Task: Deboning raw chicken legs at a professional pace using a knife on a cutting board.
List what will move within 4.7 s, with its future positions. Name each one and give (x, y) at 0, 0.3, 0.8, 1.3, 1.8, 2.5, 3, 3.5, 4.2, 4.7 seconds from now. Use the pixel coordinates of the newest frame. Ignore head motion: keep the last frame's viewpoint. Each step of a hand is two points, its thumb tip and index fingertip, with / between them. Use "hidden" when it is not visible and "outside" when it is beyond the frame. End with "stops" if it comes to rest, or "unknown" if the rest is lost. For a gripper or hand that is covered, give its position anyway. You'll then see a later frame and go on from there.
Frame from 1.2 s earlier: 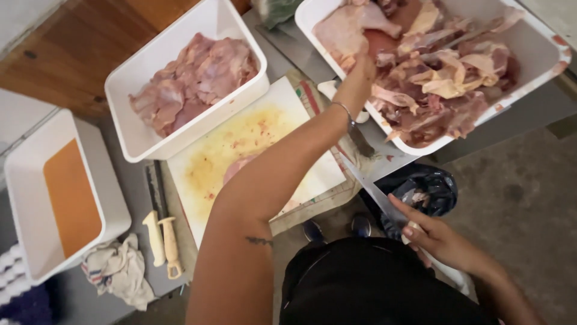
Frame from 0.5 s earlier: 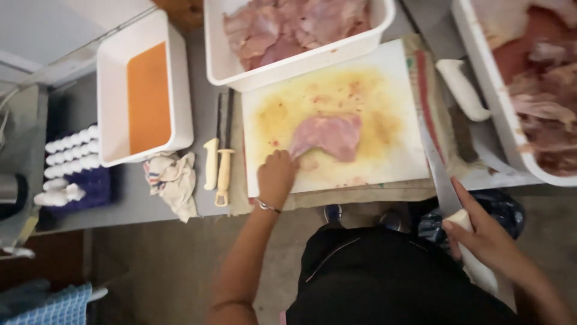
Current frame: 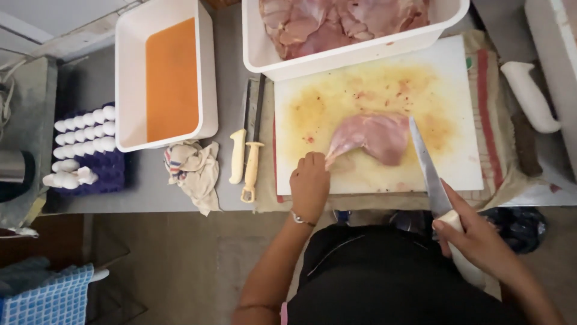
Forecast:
white-handled boning knife: (441, 204) (422, 204) (391, 205) (351, 167) (352, 178) (347, 169) (361, 152) (437, 175) (406, 170) (392, 154)
skinless raw chicken leg: (371, 135) (368, 136) (369, 137) (380, 134) (337, 117) (336, 118) (359, 112) (360, 120) (366, 120) (366, 119)
left hand: (321, 167)/(321, 165) (318, 167)/(315, 155) (325, 166)/(320, 171) (344, 174)/(336, 176) (335, 168)/(332, 176) (335, 157)/(326, 166) (330, 150)/(327, 169) (389, 182)/(384, 185) (370, 140)/(378, 132) (374, 143)/(378, 133)
right hand: (435, 223)/(438, 179) (416, 224)/(424, 181) (396, 223)/(391, 191) (355, 182)/(347, 155) (357, 193)/(346, 166) (352, 184)/(348, 154) (364, 178)/(366, 149) (434, 194)/(447, 166) (412, 195)/(406, 154) (400, 177)/(396, 141)

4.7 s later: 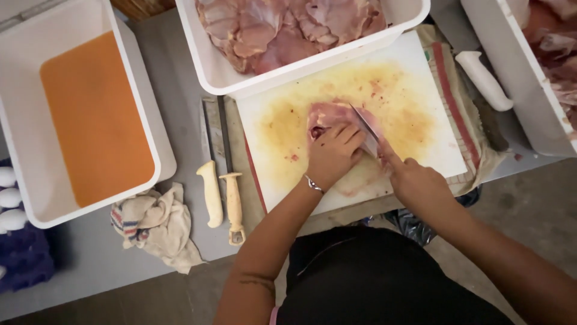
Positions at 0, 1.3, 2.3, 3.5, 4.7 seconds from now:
white-handled boning knife: (384, 155) (400, 166) (427, 152) (386, 125) (389, 164)
left hand: (361, 147)/(364, 136) (356, 146)/(360, 141) (341, 157)/(351, 140) (346, 140)/(354, 136) (345, 144)/(350, 138)
right hand: (398, 177)/(385, 142) (425, 201)/(396, 157) (463, 180)/(425, 150) (439, 124)/(368, 117) (415, 191)/(381, 148)

